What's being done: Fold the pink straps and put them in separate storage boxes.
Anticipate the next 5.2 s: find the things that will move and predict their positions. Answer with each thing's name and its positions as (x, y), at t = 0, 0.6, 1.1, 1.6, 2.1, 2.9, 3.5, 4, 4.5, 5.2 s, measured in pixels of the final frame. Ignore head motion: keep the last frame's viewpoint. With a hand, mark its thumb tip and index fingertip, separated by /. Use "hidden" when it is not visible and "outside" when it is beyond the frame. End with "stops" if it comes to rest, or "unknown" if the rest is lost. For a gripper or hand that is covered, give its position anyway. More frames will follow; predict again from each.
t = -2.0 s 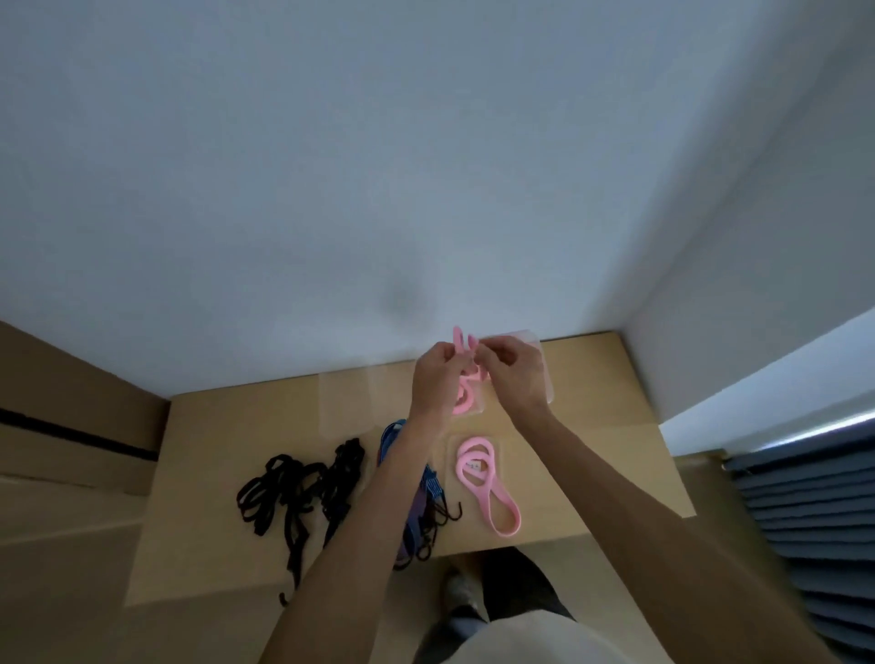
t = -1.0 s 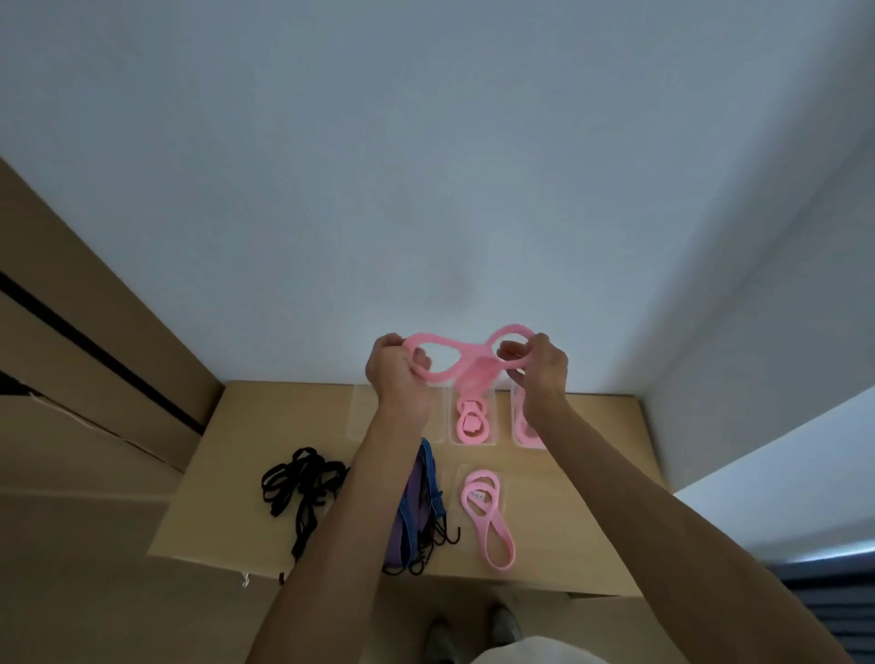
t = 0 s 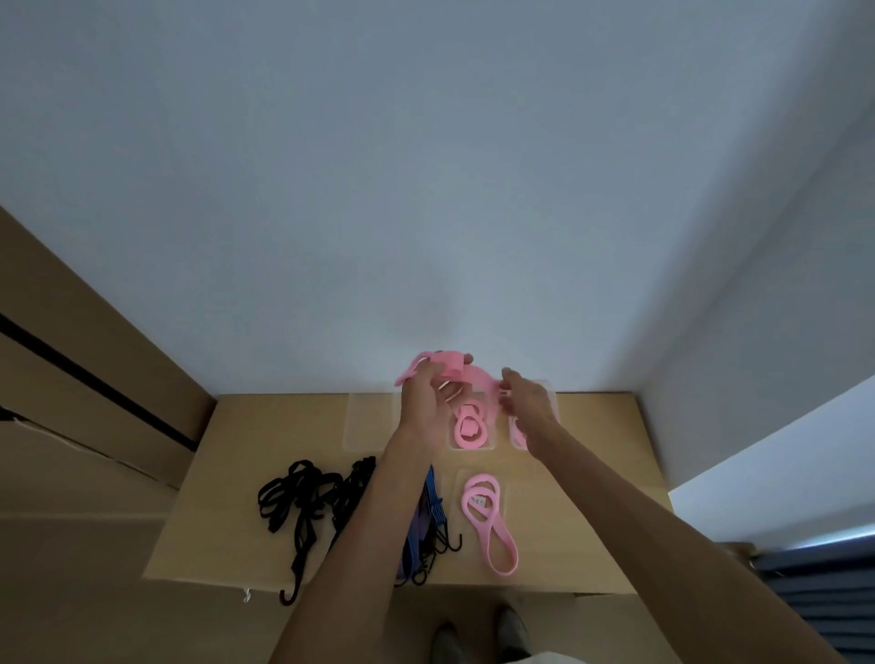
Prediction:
pink figure-eight strap: (451, 370) (447, 398) (467, 392) (464, 387) (473, 398) (470, 400) (455, 417) (449, 435) (465, 421) (471, 388)
left hand: (448, 369)/(453, 359) (414, 389)/(419, 390) (462, 408)/(468, 387) (459, 408)/(460, 413) (430, 428)/(448, 411) (467, 434)/(468, 404) (455, 408)/(462, 416) (446, 417)/(452, 430) (460, 432)/(456, 407) (455, 405)/(462, 402)
right hand: (504, 373)/(495, 394) (496, 376)/(501, 378) (455, 365)/(457, 382) (486, 382)/(475, 386) (525, 381)/(515, 383) (498, 355)/(486, 361) (480, 366)/(463, 366) (458, 414)/(468, 395) (476, 411)/(479, 393) (475, 396)/(469, 397)

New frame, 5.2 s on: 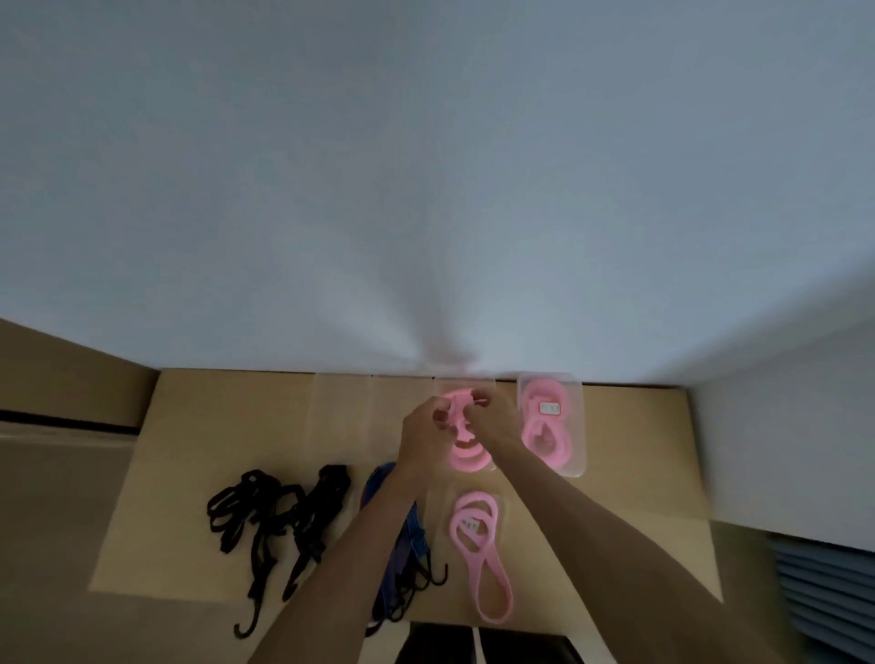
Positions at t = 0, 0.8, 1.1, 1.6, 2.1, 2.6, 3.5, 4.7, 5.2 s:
pink figure-eight strap: (480, 552) (480, 552) (480, 552) (480, 552) (483, 553) (481, 558) (493, 474) (437, 375) (419, 322)
left hand: (445, 421)/(455, 417) (450, 433)/(454, 408) (467, 441)/(458, 397) (436, 451)/(442, 455) (465, 511)/(468, 504) (469, 509)/(472, 514) (497, 449)/(493, 464) (444, 346)/(425, 342) (369, 319)/(342, 308)
right hand: (473, 407)/(466, 407) (466, 432)/(464, 408) (458, 444)/(460, 397) (489, 454)/(480, 441) (484, 524)/(486, 508) (485, 528)/(482, 512) (503, 463)/(506, 453) (438, 321)/(461, 356) (494, 308)/(480, 316)

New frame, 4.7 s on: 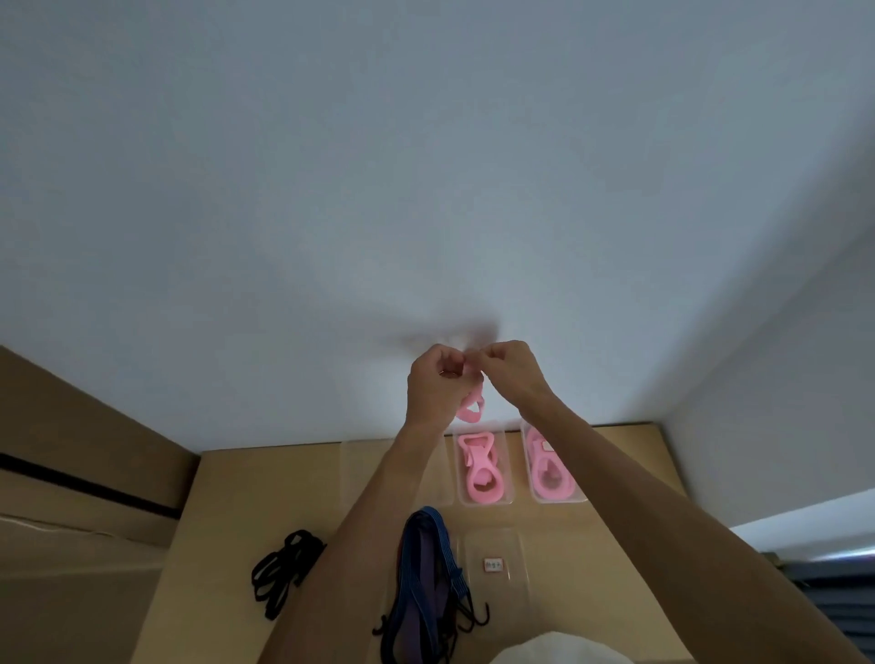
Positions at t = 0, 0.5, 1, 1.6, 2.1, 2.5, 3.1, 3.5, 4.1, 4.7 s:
pink figure-eight strap: (470, 396) (454, 359) (457, 371) (477, 373) (485, 388) (461, 374) (450, 378) (447, 370) (465, 380) (472, 382)
left hand: (474, 373)/(461, 370) (422, 359)/(407, 350) (401, 375)/(388, 360) (476, 388)/(465, 390) (467, 386)/(473, 396) (459, 367)/(459, 356) (412, 372)/(423, 366) (428, 373)/(441, 372) (455, 388)/(459, 384) (471, 393)/(482, 389)
right hand: (469, 355)/(485, 381) (503, 347)/(495, 353) (524, 347)/(515, 352) (497, 352)/(484, 361) (506, 343)/(499, 363) (484, 372)/(469, 396) (506, 390)/(507, 380) (470, 372)/(476, 368) (476, 375)/(480, 369) (480, 383)/(470, 397)

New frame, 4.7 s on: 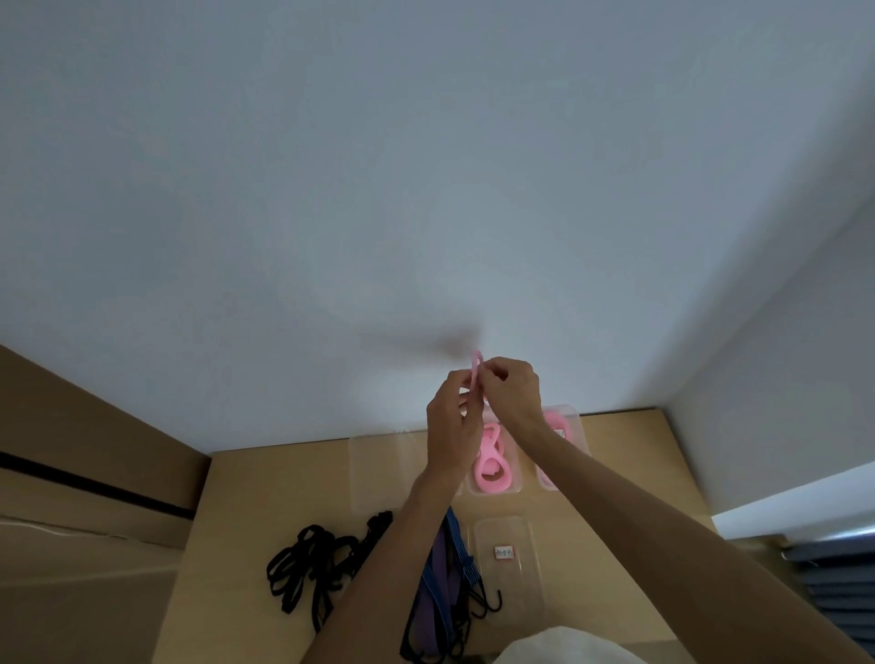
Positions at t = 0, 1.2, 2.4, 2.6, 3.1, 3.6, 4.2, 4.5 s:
pink figure-eight strap: (476, 371) (475, 378) (478, 417) (485, 435) (488, 447) (483, 442) (481, 450) (483, 452)
left hand: (475, 383)/(486, 378) (456, 393)/(445, 399) (470, 433)/(475, 433) (490, 446)/(490, 443) (493, 453)/(491, 459) (482, 448)/(480, 444) (480, 464)/(479, 442) (491, 466)/(486, 444)
right hand: (484, 373)/(474, 386) (495, 374)/(493, 380) (479, 390)/(480, 382) (487, 406)/(486, 401) (496, 456)/(494, 422) (491, 440)/(490, 424) (485, 456)/(482, 454) (487, 456)/(483, 455)

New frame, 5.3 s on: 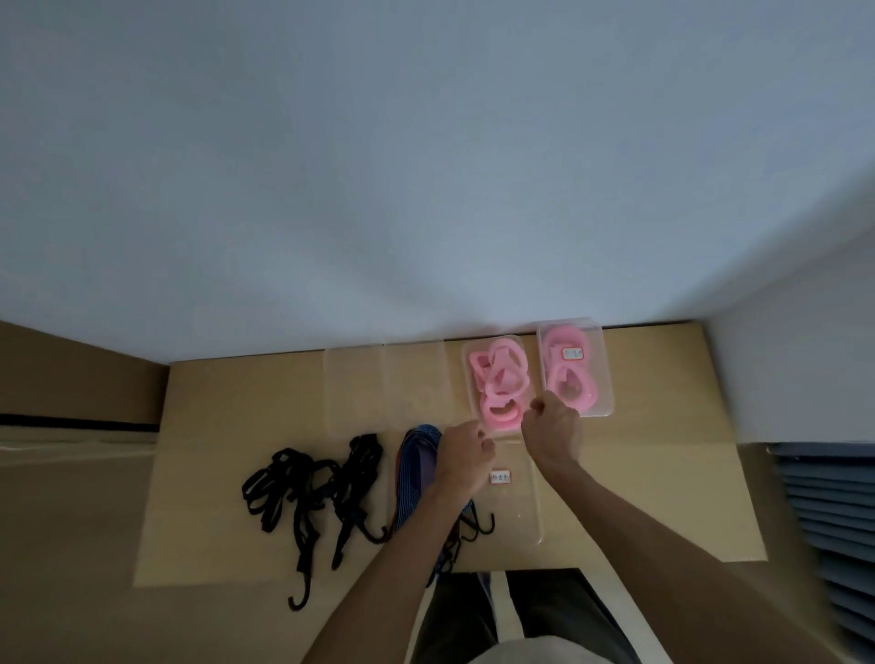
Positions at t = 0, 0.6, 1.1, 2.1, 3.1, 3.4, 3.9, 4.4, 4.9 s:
clear lid with label: (509, 491) (528, 495) (557, 442) (498, 383) (496, 384) (497, 384) (494, 385) (493, 388) (491, 392)
left hand: (480, 440)/(480, 451) (500, 474)/(497, 475) (521, 434)/(523, 441) (473, 375)/(470, 376) (456, 374)/(463, 374) (470, 359)/(470, 357) (464, 352)/(463, 353) (450, 348)/(455, 350) (471, 370)/(466, 353)
right hand: (538, 413)/(532, 412) (563, 475)/(569, 476) (606, 429)/(598, 425) (533, 357)/(526, 356) (533, 361)/(523, 359) (530, 355)/(519, 336) (527, 350)/(519, 345) (522, 348)/(520, 345) (523, 376)/(519, 381)

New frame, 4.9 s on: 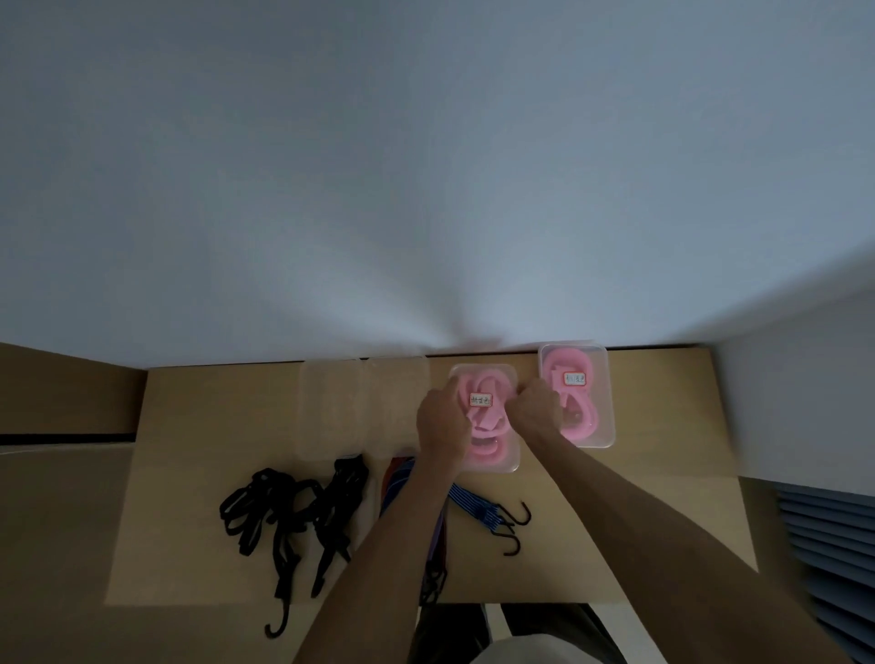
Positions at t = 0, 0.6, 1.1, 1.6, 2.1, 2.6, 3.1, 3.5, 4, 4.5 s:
clear lid with label: (485, 416) (484, 417) (488, 421) (483, 411) (485, 411) (484, 400) (488, 396) stops
clear plastic storage box: (485, 420) (484, 424) (488, 427) (483, 418) (485, 415) (484, 404) (488, 400) stops
blue bungee cord with hooks: (454, 498) (454, 498) (454, 498) (454, 498) (454, 498) (454, 498) (454, 498) (454, 498) (428, 513) (407, 527)
left hand: (465, 394)/(461, 375) (448, 424)/(445, 443) (432, 452)/(439, 461) (486, 435)/(466, 383) (492, 431)/(465, 377) (506, 440)/(485, 381) (506, 438)/(496, 387) (508, 428)/(504, 389) (412, 460)/(411, 477) (397, 510)/(395, 490)
right hand: (520, 402)/(516, 407) (526, 418)/(529, 419) (515, 480)/(518, 455) (511, 431)/(509, 388) (503, 402)/(500, 386) (551, 426)/(547, 376) (552, 419)/(548, 374) (532, 412)/(543, 374) (470, 449)/(460, 432) (456, 536)/(458, 531)

